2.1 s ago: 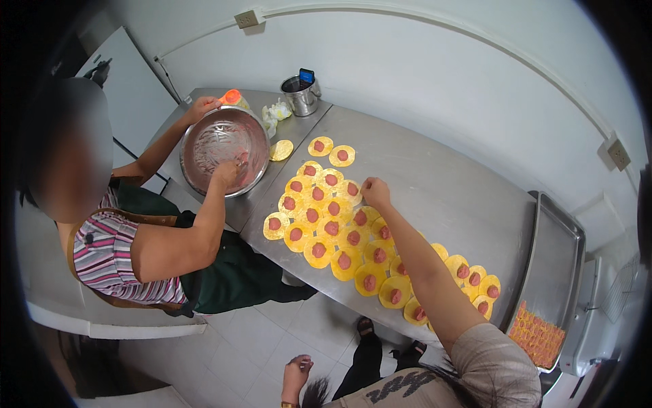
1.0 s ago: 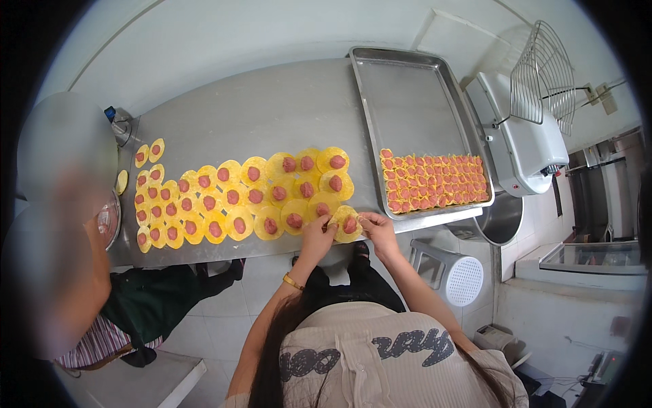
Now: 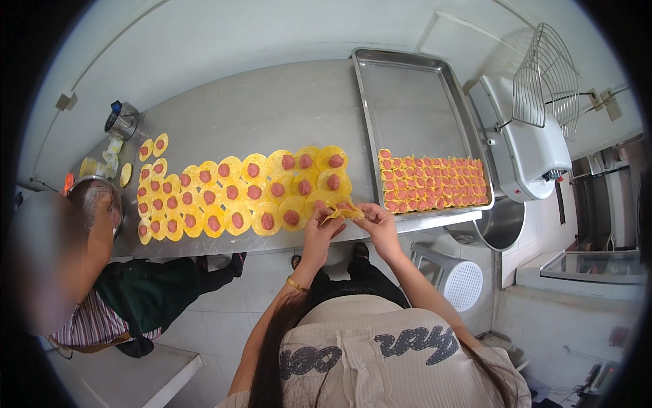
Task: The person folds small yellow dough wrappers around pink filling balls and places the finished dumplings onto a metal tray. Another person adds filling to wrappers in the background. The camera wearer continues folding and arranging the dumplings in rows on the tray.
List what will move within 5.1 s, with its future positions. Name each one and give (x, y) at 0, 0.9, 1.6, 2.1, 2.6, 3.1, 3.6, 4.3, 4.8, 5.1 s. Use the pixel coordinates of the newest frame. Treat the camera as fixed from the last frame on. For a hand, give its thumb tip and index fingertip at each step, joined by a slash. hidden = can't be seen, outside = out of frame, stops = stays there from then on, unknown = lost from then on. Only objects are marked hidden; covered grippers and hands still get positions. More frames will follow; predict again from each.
yellow dumpling wrapper with pink filling: (343, 211) (345, 226) (347, 226) (349, 224) (352, 222) (353, 221) (394, 157) (390, 153) (394, 154) (399, 155)
left hand: (338, 215)/(335, 211) (345, 233)/(340, 220) (345, 233)/(339, 223) (346, 234)/(343, 226) (347, 229)/(345, 215) (348, 227)/(347, 213) (319, 251)/(315, 238) (312, 275)/(305, 265) (292, 285)/(286, 274) (271, 296)/(264, 290)
right hand: (352, 220)/(353, 208) (355, 225)/(350, 216) (357, 229)/(351, 221) (358, 228)/(349, 217) (361, 226)/(355, 215) (361, 225)/(353, 215) (393, 162)/(388, 149) (399, 155)/(385, 151) (404, 153)/(390, 150) (334, 111)/(326, 105)

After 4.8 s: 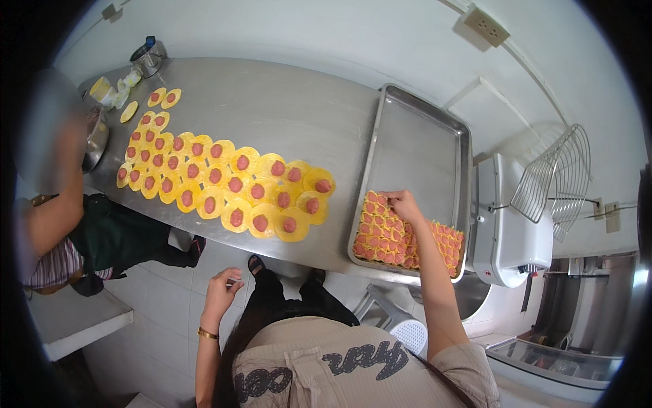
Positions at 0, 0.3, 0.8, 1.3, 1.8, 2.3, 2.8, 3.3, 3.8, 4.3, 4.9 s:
yellow dumpling wrapper with pink filling: (160, 121) (160, 121) (167, 124) (189, 113) (303, 237) (318, 248) (317, 241) (324, 248) stops
left hand: (241, 286)/(238, 274) (217, 288)/(212, 279) (198, 320)/(195, 316) (179, 226)/(179, 220) (295, 235)/(298, 232) (305, 250)/(309, 238) (307, 242)/(305, 237) (311, 247)/(310, 243) (317, 255)/(315, 243) stops
right hand: (393, 201)/(381, 193) (343, 137)/(338, 128) (181, 120)/(182, 116) (205, 108)/(204, 106) (319, 234)/(314, 228) (326, 249)/(325, 241) (322, 248)/(324, 236) (325, 253)/(328, 238) (326, 248)/(322, 240) (324, 251)/(323, 242) (325, 255)/(323, 245)

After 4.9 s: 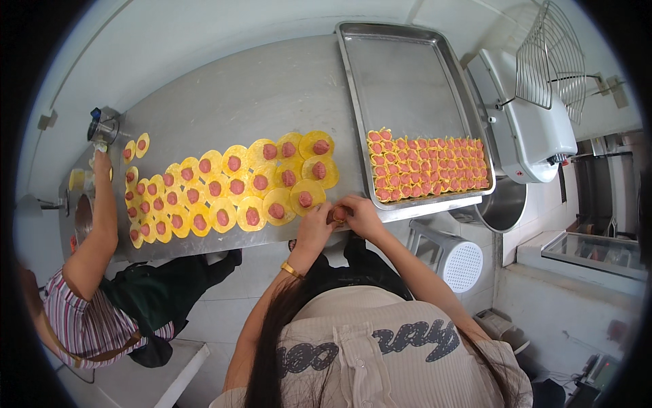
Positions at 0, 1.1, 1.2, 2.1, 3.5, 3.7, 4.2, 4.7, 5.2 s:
yellow dumpling wrapper with pink filling: (338, 213) (339, 211) (340, 211) (340, 209) (397, 121) (388, 130) (391, 134) (394, 136) hidden
left hand: (335, 222)/(331, 210) (331, 220)/(329, 206) (333, 218)/(331, 206) (335, 218)/(330, 207) (298, 217)/(309, 210) (284, 237)/(294, 229) (285, 242)/(296, 235) (272, 248)/(283, 242) (155, 202)/(161, 201)
right hand: (345, 215)/(338, 206) (348, 215)/(343, 202) (349, 216)/(342, 202) (350, 215)/(342, 201) (395, 127)/(393, 114) (391, 132)/(386, 123) (397, 130)/(386, 128) (403, 131)/(389, 129) (414, 121)/(404, 113)

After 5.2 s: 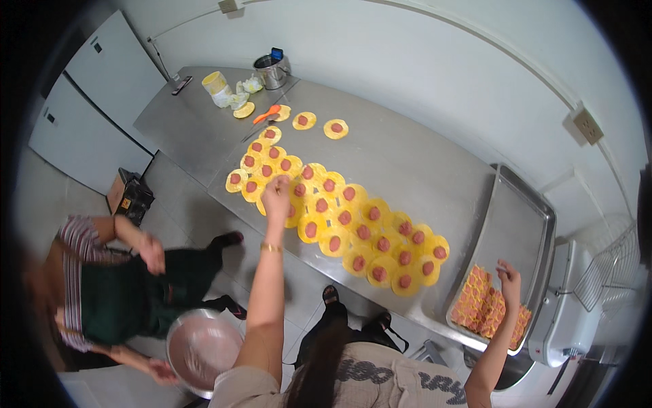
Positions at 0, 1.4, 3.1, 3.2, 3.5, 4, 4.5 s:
yellow dumpling wrapper with pink filling: (270, 134) (312, 138) (420, 303) (419, 305) (418, 309) (413, 308) (413, 310)
left hand: (286, 178)/(289, 181) (301, 127)/(310, 127) (413, 306)/(412, 301) (414, 306)/(413, 300) (408, 311)/(408, 306) (405, 314)/(411, 302) (404, 315)/(404, 304)
right hand: (501, 273)/(499, 262) (437, 263)/(436, 256) (420, 313)/(427, 305) (420, 313)/(427, 303) (416, 318)/(425, 304) (418, 316)/(420, 306) (414, 313)/(417, 305)

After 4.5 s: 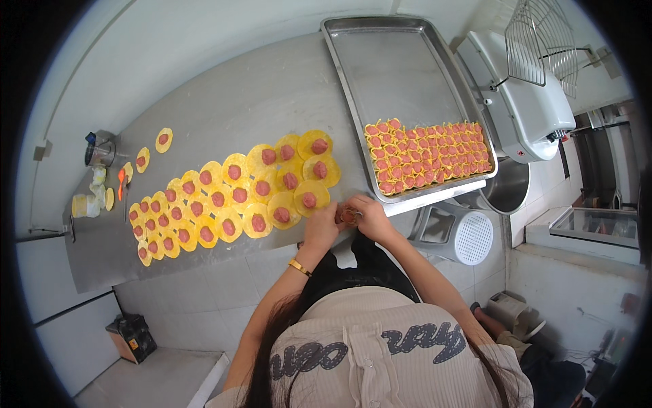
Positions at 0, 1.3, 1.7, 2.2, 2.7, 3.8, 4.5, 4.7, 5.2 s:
yellow dumpling wrapper with pink filling: (347, 215) (346, 211) (349, 209) (352, 210) (351, 209) (353, 207) (351, 205) (348, 206) (409, 124)
left hand: (347, 224)/(338, 215) (344, 220)/(338, 208) (344, 220)/(342, 206) (347, 217)/(343, 206) (345, 217)/(339, 207) (348, 217)/(342, 206) (343, 211)/(339, 201) (342, 211)/(340, 200) (318, 238)/(313, 229)
right hand: (352, 216)/(346, 207) (355, 216)/(348, 199) (355, 215)/(350, 198) (359, 213)/(350, 200) (359, 215)/(351, 198) (360, 212)/(353, 196) (355, 214)/(352, 193) (352, 213)/(347, 195) (405, 132)/(402, 118)

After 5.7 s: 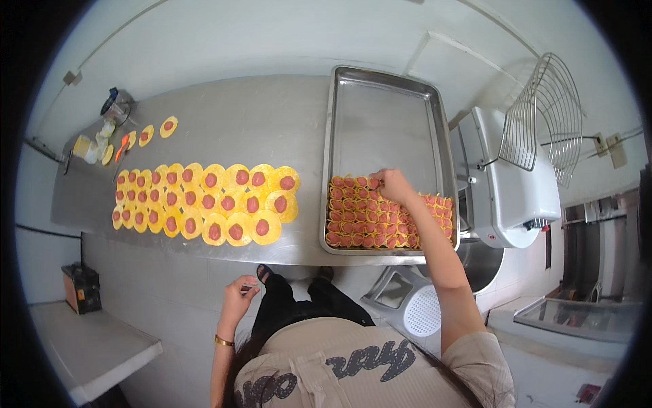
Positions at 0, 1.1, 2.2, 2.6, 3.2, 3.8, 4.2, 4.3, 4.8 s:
yellow dumpling wrapper with pink filling: (116, 216) (116, 216) (116, 216) (114, 197) (114, 176) (255, 240) (289, 252) (291, 252) (294, 247)
left hand: (257, 290)/(254, 281) (238, 320)/(234, 313) (134, 215)/(134, 216) (125, 186)/(123, 189) (103, 175)/(110, 171) (246, 227)/(258, 222) (279, 243)/(285, 238) (281, 248)/(286, 240) (281, 249)/(287, 237)
right hand: (379, 186)/(370, 181) (380, 182)/(358, 174) (378, 162)/(372, 150) (353, 227)/(348, 216) (325, 273)/(324, 258) (278, 237)/(272, 234) (303, 245)/(301, 245) (305, 245)/(303, 244) (310, 246)/(307, 244)

